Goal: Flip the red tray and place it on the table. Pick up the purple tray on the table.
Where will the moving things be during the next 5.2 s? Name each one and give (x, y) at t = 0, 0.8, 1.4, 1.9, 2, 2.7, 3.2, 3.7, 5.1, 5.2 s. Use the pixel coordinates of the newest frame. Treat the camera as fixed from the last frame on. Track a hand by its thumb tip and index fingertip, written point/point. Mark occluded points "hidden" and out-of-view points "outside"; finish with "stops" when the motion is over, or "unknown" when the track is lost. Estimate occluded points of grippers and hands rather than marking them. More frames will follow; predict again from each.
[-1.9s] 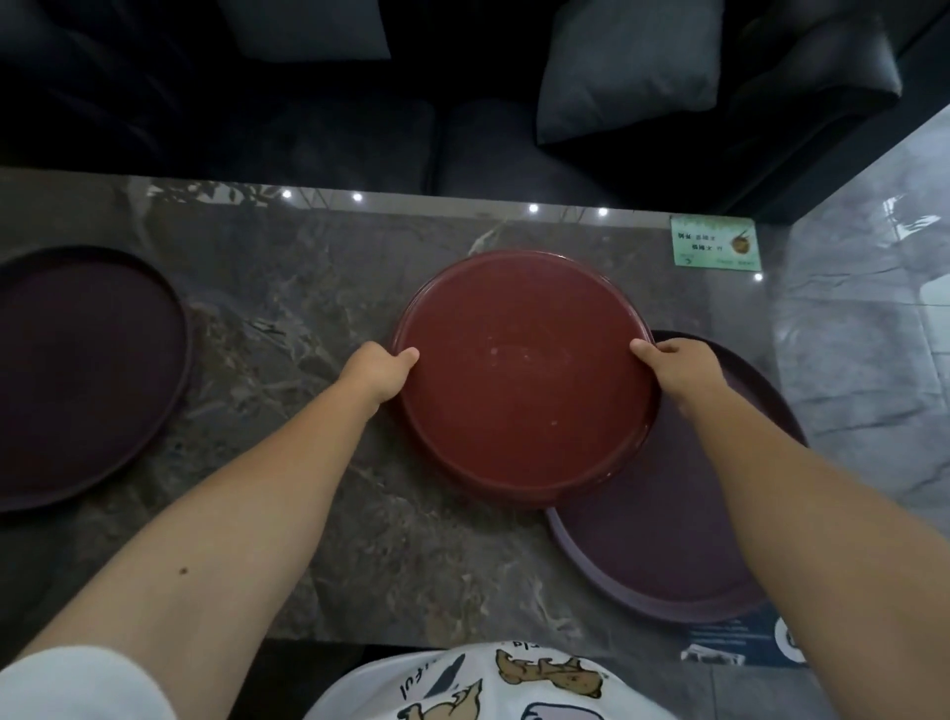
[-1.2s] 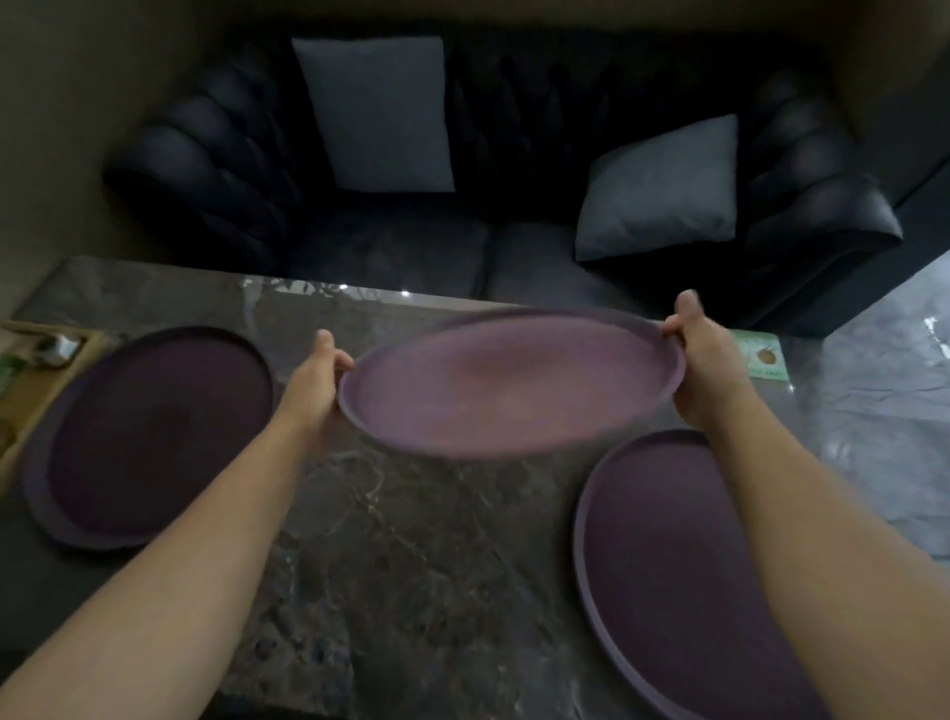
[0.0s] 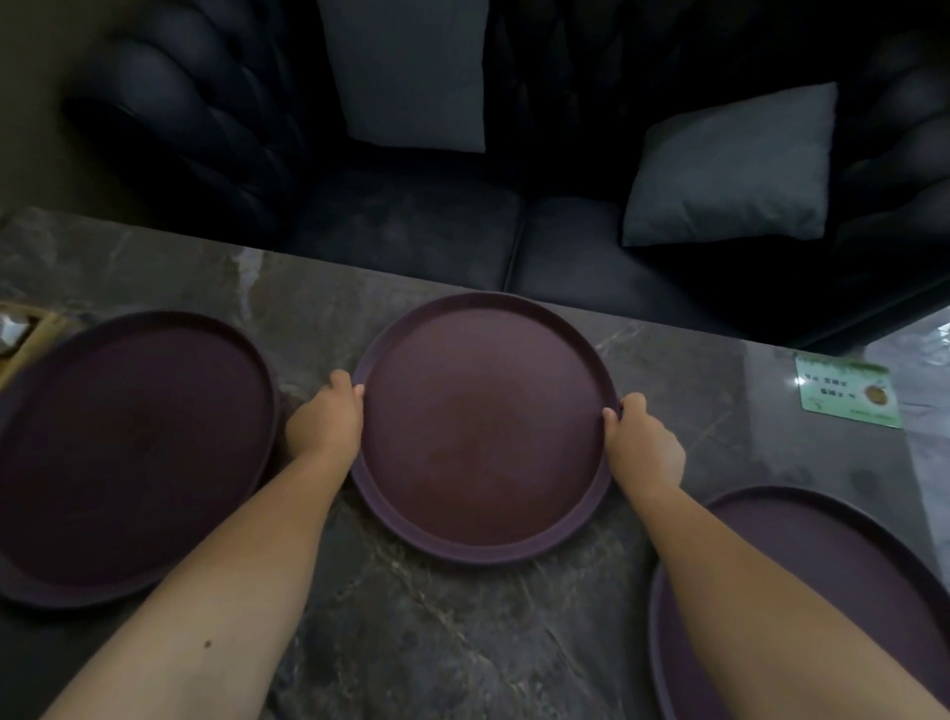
round purple tray: (809, 638) (809, 638) (809, 638) (809, 638) (809, 638) (804, 668) (797, 656) (679, 555) (481, 408) (478, 408)
left hand: (356, 384)/(337, 394) (452, 495)/(430, 428) (625, 635)/(621, 534) (720, 650)/(695, 560) (711, 642)/(685, 558) (685, 607)/(644, 545) (646, 564)/(626, 571) (505, 492)/(484, 506) (365, 367)/(333, 370) (363, 368)/(333, 372)
right hand: (611, 410)/(627, 418) (572, 474)/(607, 419) (741, 687)/(799, 620) outside outside outside outside (856, 553)/(872, 576) (598, 409)/(626, 419) (595, 409)/(622, 418)

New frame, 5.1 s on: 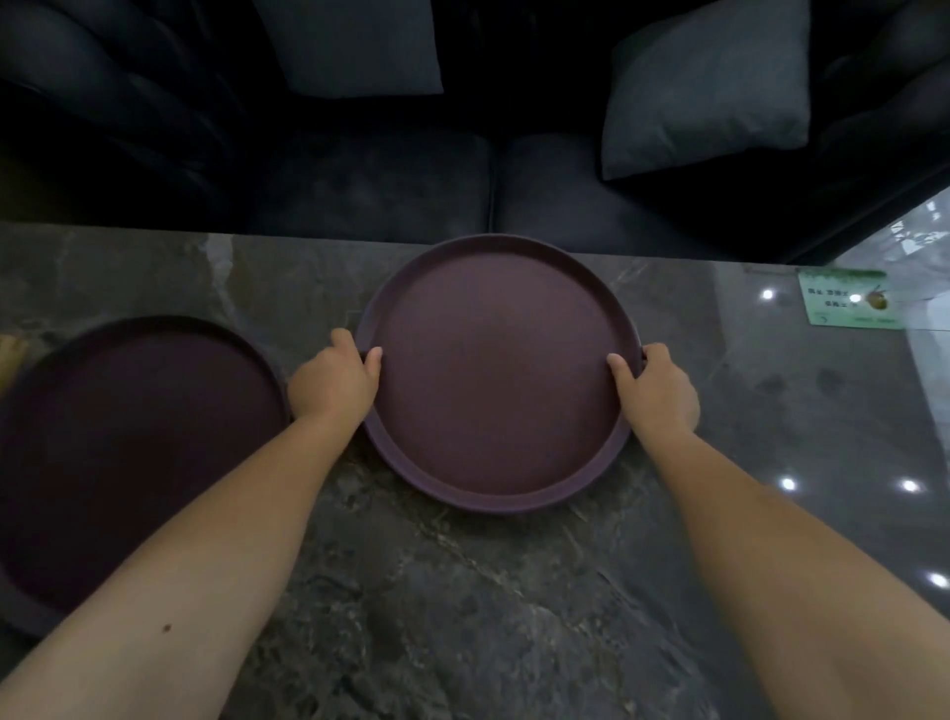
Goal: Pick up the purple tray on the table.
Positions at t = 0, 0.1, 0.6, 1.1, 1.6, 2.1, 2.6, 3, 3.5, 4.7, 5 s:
round purple tray: (499, 371) (496, 372) (496, 376) (476, 397) (339, 472) (167, 490) (132, 472) (144, 459) (149, 464) (220, 470) (349, 475)
left hand: (373, 346)/(339, 355) (370, 348)/(338, 356) (377, 348)/(344, 362) (336, 385)/(313, 413) (154, 534)/(148, 566) outside outside outside outside (33, 505)/(42, 523) (193, 464)/(171, 487)
right hand: (617, 355)/(644, 360) (614, 355)/(639, 360) (614, 351)/(641, 367) (594, 337)/(617, 356) (445, 366)/(483, 378) (265, 382)/(311, 393) (222, 374)/(263, 372) (230, 367)/(277, 358) (248, 363)/(286, 367) (349, 385)/(364, 390) (486, 422)/(512, 436)

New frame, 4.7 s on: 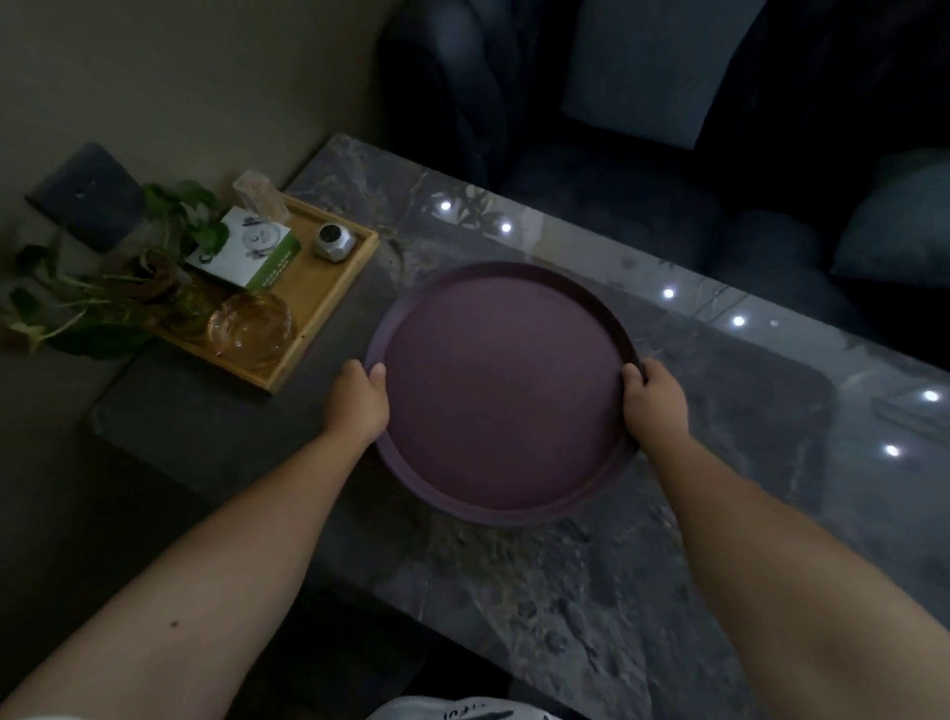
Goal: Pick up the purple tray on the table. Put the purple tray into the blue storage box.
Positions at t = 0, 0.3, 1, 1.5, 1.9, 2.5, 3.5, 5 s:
round purple tray: (503, 392) (623, 436) outside outside outside outside outside outside
left hand: (378, 362)/(368, 378) (510, 378)/(478, 389) outside outside outside outside outside outside
right hand: (629, 365)/(628, 374) (763, 439)/(771, 461) outside outside outside outside outside outside

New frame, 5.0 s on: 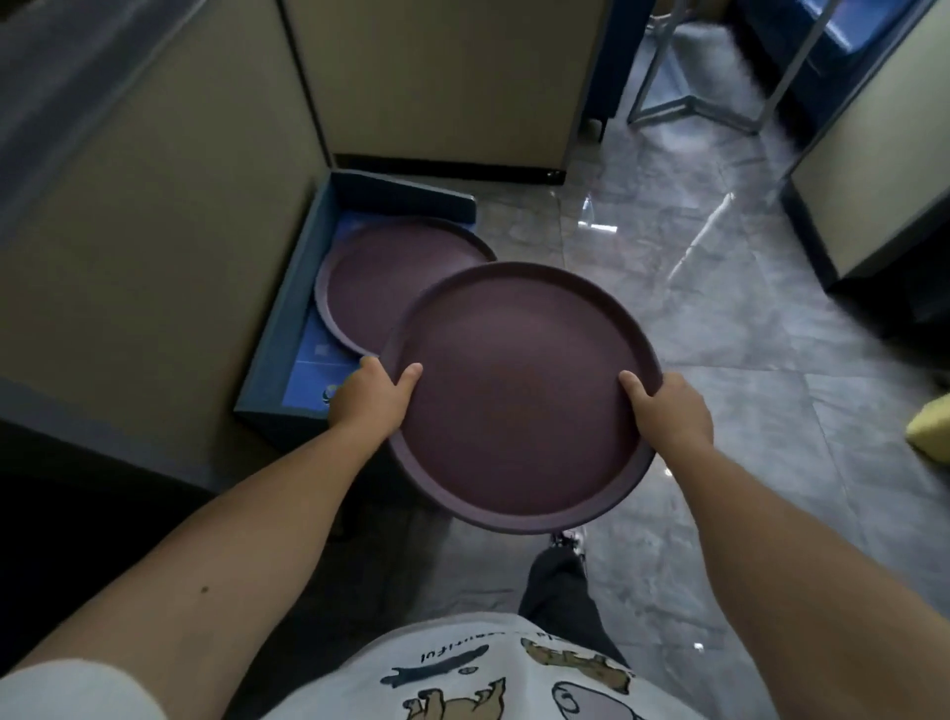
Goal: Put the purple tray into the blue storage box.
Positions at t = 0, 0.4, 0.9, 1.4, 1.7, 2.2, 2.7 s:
round purple tray: (520, 396) (479, 304) (431, 291) (424, 279) stops
left hand: (414, 364)/(374, 377) (387, 319)/(355, 353) (355, 327)/(342, 363) (359, 316)/(346, 352) (363, 316)/(349, 352) (362, 319)/(348, 354) (358, 323)/(350, 355)
right hand: (627, 371)/(652, 391) (543, 247)/(571, 255) (468, 227)/(490, 229) (455, 221)/(478, 223) (453, 224)/(478, 225) (452, 233)/(473, 232) (451, 233)/(473, 232)

